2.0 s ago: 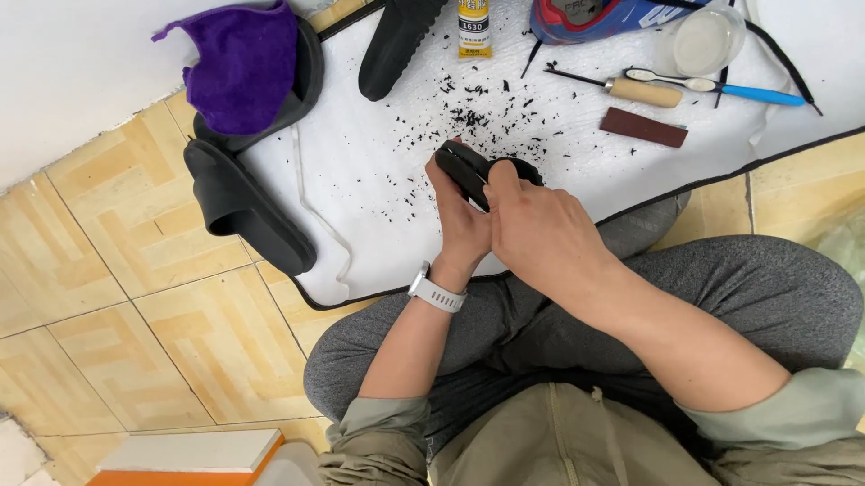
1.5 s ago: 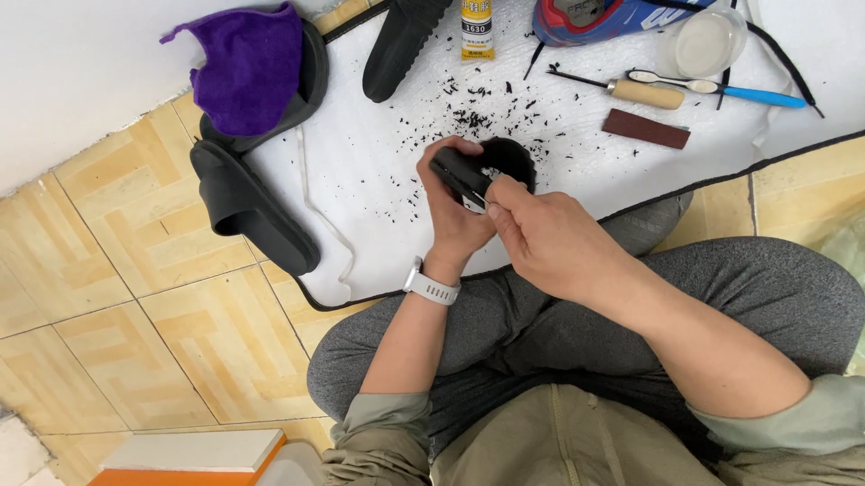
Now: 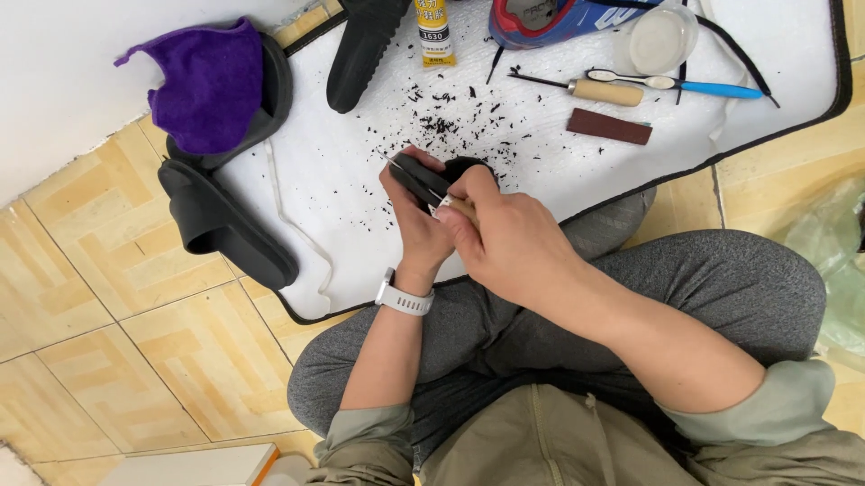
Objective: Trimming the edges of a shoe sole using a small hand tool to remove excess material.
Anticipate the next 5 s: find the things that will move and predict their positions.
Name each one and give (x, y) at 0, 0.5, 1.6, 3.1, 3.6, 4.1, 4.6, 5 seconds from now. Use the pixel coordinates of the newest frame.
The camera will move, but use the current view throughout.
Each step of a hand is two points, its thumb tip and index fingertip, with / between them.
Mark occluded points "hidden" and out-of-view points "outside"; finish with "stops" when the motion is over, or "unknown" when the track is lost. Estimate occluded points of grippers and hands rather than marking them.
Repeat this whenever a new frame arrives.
black rubber slide sandal: (432, 180) (421, 178) (429, 171) (425, 161) (422, 176) (429, 180) (427, 173) (405, 179)
wooden-handled awl with thin silver shaft: (447, 203) (450, 220) (451, 197) (456, 223) (457, 247) (454, 231) (431, 213) (465, 239)
left hand: (478, 193)/(412, 152) (463, 183)/(393, 151) (438, 214)/(413, 142) (452, 189)/(388, 131) (444, 175)/(404, 153) (453, 188)/(413, 159) (455, 175)/(405, 161) (463, 182)/(375, 169)
right hand: (448, 211)/(459, 196) (454, 228)/(454, 220) (440, 196)/(437, 193) (461, 240)/(475, 226) (453, 261)/(470, 239) (454, 246)/(466, 225) (433, 224)/(456, 226) (459, 251)/(466, 236)

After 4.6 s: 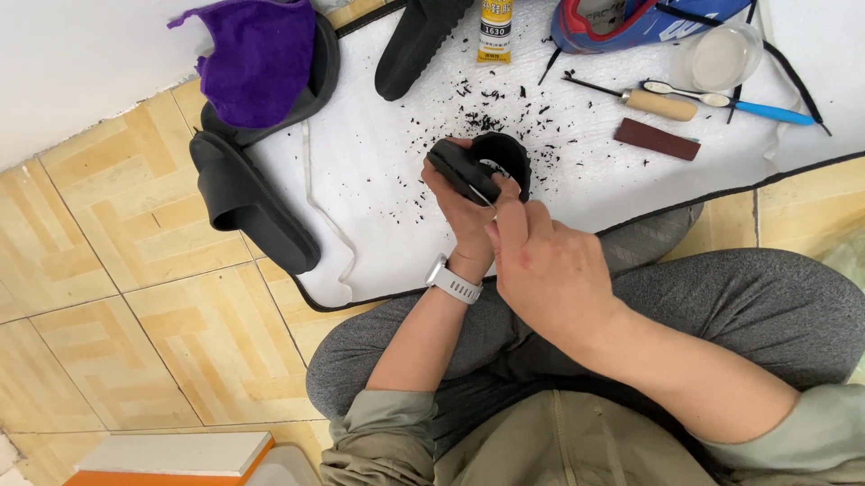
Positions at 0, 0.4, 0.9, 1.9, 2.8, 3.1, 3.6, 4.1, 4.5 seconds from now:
black rubber slide sandal: (476, 170) (463, 173) (468, 169) (486, 176) (496, 182) (402, 182) (477, 172) stops
wooden-handled awl with thin silver shaft: (491, 208) (519, 237) (512, 219) (504, 200) (557, 203) (575, 203) (506, 220) (501, 208) (503, 207)
left hand: (503, 175)/(456, 156) (521, 181)/(435, 159) (518, 184)/(450, 133) (518, 189)/(469, 148) (534, 202)/(483, 153) (391, 145)/(369, 154) (510, 182)/(474, 139) (513, 191)/(476, 137) (513, 189)/(478, 138)
right hand: (492, 219)/(514, 224) (514, 250)/(519, 235) (509, 228)/(509, 217) (520, 200)/(528, 219) (559, 205)/(558, 227) (600, 218)/(577, 223) (510, 230)/(497, 167) (507, 220)/(494, 175) (509, 220)/(499, 175)

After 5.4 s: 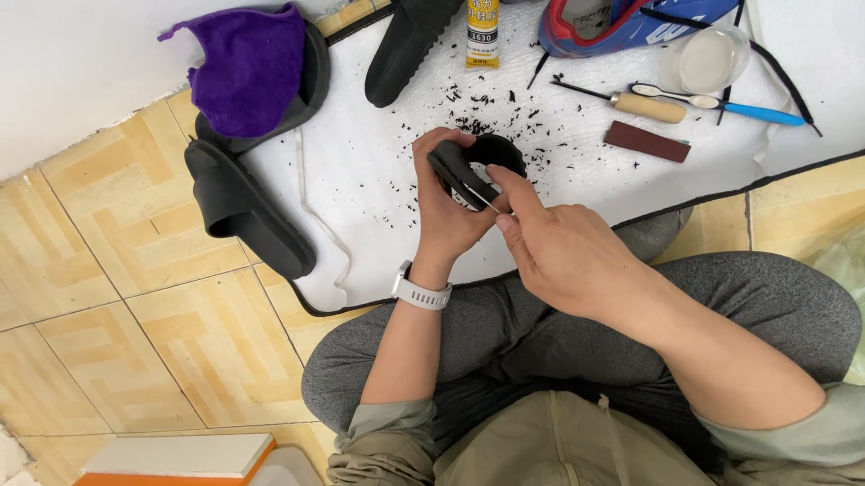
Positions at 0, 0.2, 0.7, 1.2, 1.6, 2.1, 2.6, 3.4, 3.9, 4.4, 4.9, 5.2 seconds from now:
black rubber slide sandal: (469, 170) (468, 171) (471, 165) (470, 170) (470, 172) (477, 177) (473, 178) (472, 173) (466, 170) (466, 162) (474, 171) (488, 182)
wooden-handled awl with thin silver shaft: (499, 213) (500, 218) (490, 208) (491, 210) (500, 217) (503, 217) (496, 213) (486, 202) (477, 192) (471, 193) (485, 212) (503, 230)
left hand: (511, 182)/(453, 134) (507, 183)/(450, 132) (501, 176)/(442, 139) (511, 187)/(437, 123) (504, 180)/(455, 139) (521, 184)/(463, 150) (516, 185)/(461, 153) (520, 183)/(456, 146) (518, 181)/(455, 148) (499, 174)/(446, 134) (511, 178)/(454, 145) (531, 190)/(475, 155)
right hand: (507, 219)/(499, 186) (506, 218)/(501, 189) (498, 213)/(493, 178) (498, 214)/(485, 176) (508, 222)/(493, 202) (519, 235)/(501, 181) (514, 230)/(495, 181) (499, 201)/(499, 224) (488, 197)/(490, 210) (478, 197)/(481, 169) (487, 216)/(488, 191) (507, 232)/(507, 211)

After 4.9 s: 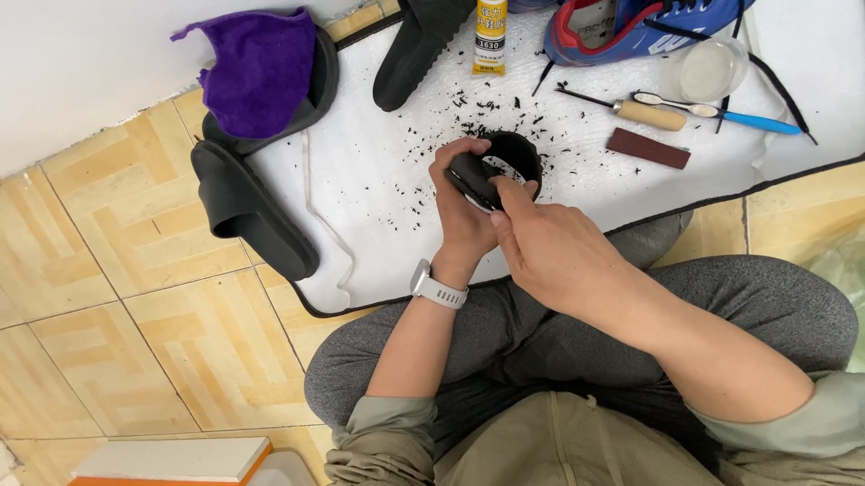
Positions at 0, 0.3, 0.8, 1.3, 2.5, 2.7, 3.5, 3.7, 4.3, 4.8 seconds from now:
black rubber slide sandal: (484, 173) (498, 184) (498, 185) (495, 189) (477, 191) (485, 193) (477, 186) (474, 185) (465, 179) (462, 176)
wooden-handled awl with thin silver shaft: (495, 213) (513, 231) (515, 243) (513, 223) (520, 212) (522, 208) (508, 193) (507, 197) (506, 203) (507, 205)
left hand: (520, 181)/(465, 147) (539, 193)/(486, 157) (540, 190)/(488, 167) (531, 201)/(484, 160) (516, 194)/(461, 162) (520, 202)/(473, 160) (509, 201)/(463, 154) (502, 204)/(461, 155) (498, 182)/(449, 144) (490, 180)/(445, 143)
right hand: (497, 217)/(498, 193) (517, 233)/(516, 213) (525, 248)/(519, 218) (525, 228)/(518, 189) (518, 217)/(523, 210) (521, 216)/(529, 209) (507, 201)/(525, 206) (505, 206)/(523, 211) (505, 213)/(525, 217) (508, 220)/(529, 213)

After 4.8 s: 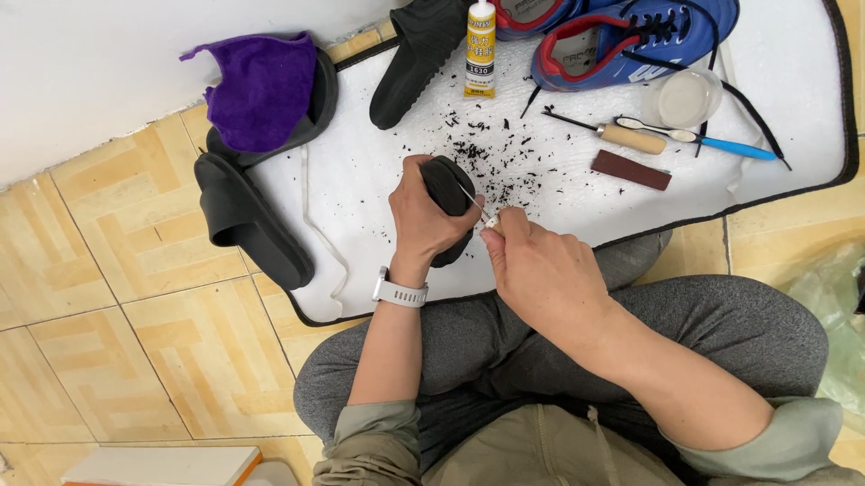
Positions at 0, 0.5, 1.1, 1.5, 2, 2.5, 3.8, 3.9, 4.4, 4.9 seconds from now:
black rubber slide sandal: (450, 193) (448, 195) (456, 196) (470, 207) (472, 199) (465, 201) (463, 195) (460, 195) (466, 197) (468, 196)
wooden-handled awl with thin silver shaft: (491, 221) (479, 220) (477, 201) (498, 214) (500, 230) (497, 244) (486, 242) stops
left hand: (477, 198)/(435, 161) (481, 202)/(438, 169) (485, 206)/(456, 180) (497, 210)/(462, 172) (507, 206)/(460, 177) (502, 197)/(453, 177) (494, 194)/(449, 171) (496, 196)/(449, 171) (505, 213)/(458, 172) (505, 207)/(457, 171)
right hand: (490, 236)/(512, 230) (466, 227)/(489, 217) (470, 212)/(493, 202) (498, 221)/(513, 214) (502, 231)/(510, 227) (496, 250)/(504, 247) (481, 248)/(496, 241) (475, 250)/(491, 243) (481, 256)/(498, 244) (481, 256)/(496, 247)

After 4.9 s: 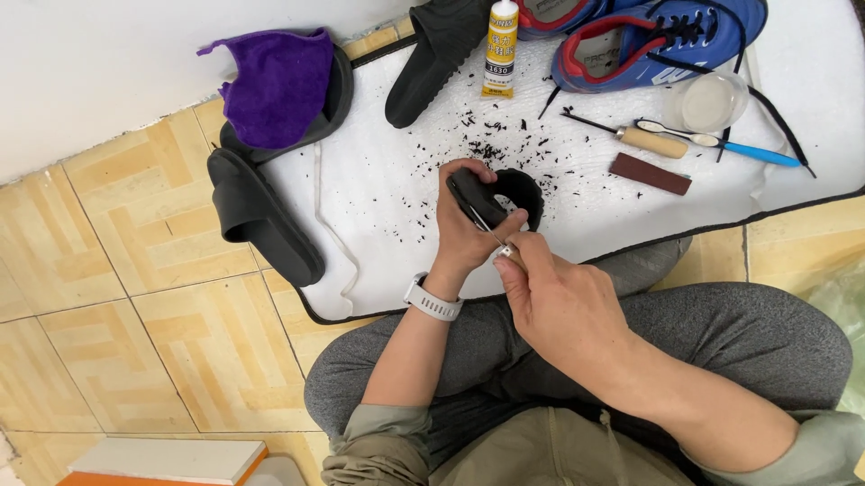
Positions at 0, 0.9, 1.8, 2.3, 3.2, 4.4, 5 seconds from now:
black rubber slide sandal: (487, 200) (487, 202) (486, 195) (437, 180) (499, 187) (486, 265) (486, 247)
wooden-handled awl with thin silver shaft: (507, 251) (489, 238) (497, 225) (494, 257) (531, 199) (595, 184) (595, 184)
left hand: (525, 212)/(476, 173) (525, 219)/(480, 176) (520, 211)/(478, 173) (469, 179)/(414, 149) (512, 215)/(481, 153) (486, 289)/(458, 215) (473, 260)/(462, 199)
right hand: (501, 261)/(516, 252) (476, 244)/(496, 230) (498, 231)/(512, 223) (491, 271)/(509, 260) (505, 216)/(496, 179) (509, 294)/(461, 208) (513, 268)/(458, 195)

